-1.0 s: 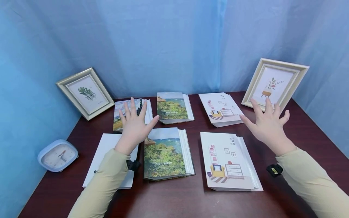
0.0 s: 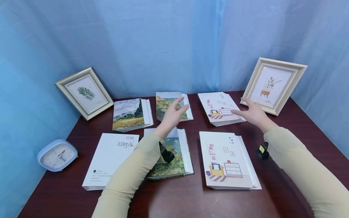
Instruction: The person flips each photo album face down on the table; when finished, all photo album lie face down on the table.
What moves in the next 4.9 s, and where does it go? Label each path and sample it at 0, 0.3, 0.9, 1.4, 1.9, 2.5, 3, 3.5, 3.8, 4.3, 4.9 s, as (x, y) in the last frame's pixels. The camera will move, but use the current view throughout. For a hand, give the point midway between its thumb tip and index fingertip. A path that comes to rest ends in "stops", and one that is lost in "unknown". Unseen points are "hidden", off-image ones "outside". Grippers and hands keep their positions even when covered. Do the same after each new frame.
white photo album with room illustration: (221, 108) (221, 108) (221, 108) (220, 108) (217, 109) (211, 106) (208, 105) (204, 103) (203, 102) (205, 102) (208, 101)
left hand: (189, 101) (197, 100) (207, 99) (209, 105) (207, 107) (201, 104) (200, 100) (199, 95) (200, 92) (208, 93) (208, 96)
right hand: (238, 103) (237, 106) (232, 110) (232, 111) (228, 112) (222, 112) (217, 111) (212, 110) (210, 109) (213, 96) (215, 93)

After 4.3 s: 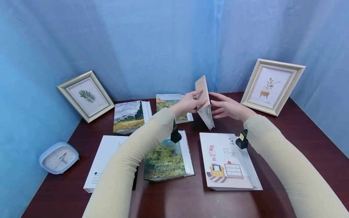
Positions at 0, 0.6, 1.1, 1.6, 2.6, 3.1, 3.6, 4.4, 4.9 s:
white photo album with room illustration: (205, 103) (208, 103) (210, 104) (215, 103) (216, 106) stops
left hand: (208, 94) (208, 97) (210, 100) (211, 99) (220, 110) (218, 117) (217, 118) stops
right hand: (213, 97) (215, 95) (218, 98) (223, 99) (227, 102) (230, 107) (233, 110) (236, 112) (237, 113)

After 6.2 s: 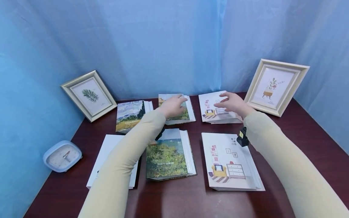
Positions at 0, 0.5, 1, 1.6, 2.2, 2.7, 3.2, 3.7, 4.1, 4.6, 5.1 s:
green photo album with coastal painting: (176, 109) (176, 109) (176, 109) (176, 109) (178, 107) (175, 104) (173, 102) (173, 101) (175, 101) (177, 99) (181, 100)
left hand: (189, 103) (172, 104) (171, 108) (172, 110) (172, 107) (166, 103) (165, 99) (168, 96) (171, 95) (175, 97) (178, 99)
right hand: (219, 101) (204, 99) (191, 105) (187, 111) (187, 110) (189, 111) (182, 110) (179, 108) (179, 97) (180, 94) (185, 97)

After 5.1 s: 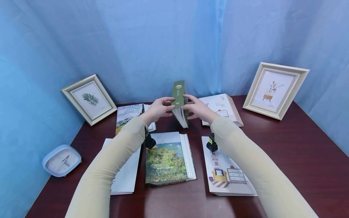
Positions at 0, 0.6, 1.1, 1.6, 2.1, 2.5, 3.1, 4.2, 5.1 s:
green photo album with coastal painting: (181, 103) (184, 103) (186, 103) (184, 103) (181, 104) (177, 106) (176, 109) stops
left hand: (178, 102) (182, 101) (184, 101) (184, 103) (183, 104) (184, 108) (187, 115) (190, 119) (171, 109)
right hand: (185, 100) (192, 100) (193, 100) (193, 101) (192, 104) (192, 108) (195, 115) (199, 112) (191, 108)

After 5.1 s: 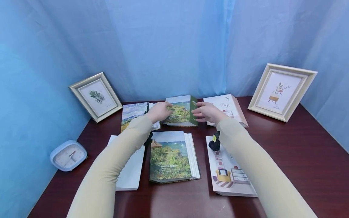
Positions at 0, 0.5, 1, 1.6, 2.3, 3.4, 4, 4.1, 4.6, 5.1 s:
photo album with wheat field and cypress painting: (140, 117) (140, 117) (140, 117) (140, 117) (140, 117) (142, 110) (146, 107) (146, 107) (150, 105) (155, 103)
left hand: (176, 108) (159, 107) (145, 110) (136, 118) (137, 120) (132, 110) (139, 104) (140, 103) (145, 100) (155, 102)
right hand: (196, 108) (187, 106) (174, 109) (160, 118) (155, 122) (158, 121) (157, 120) (156, 120) (156, 113) (161, 101)

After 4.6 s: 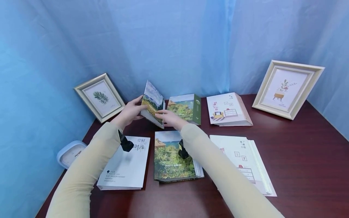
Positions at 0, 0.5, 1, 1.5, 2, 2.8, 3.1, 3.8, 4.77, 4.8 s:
photo album with wheat field and cypress painting: (153, 104) (158, 102) (159, 101) (158, 102) (154, 105) (147, 110) (144, 111) (141, 112) stops
left hand: (148, 100) (158, 102) (158, 103) (156, 104) (154, 107) (153, 116) (152, 116) (152, 119) (156, 111) (156, 111)
right hand: (159, 113) (164, 101) (161, 98) (161, 99) (161, 104) (161, 116) (160, 118) (161, 118) (166, 113) (167, 113)

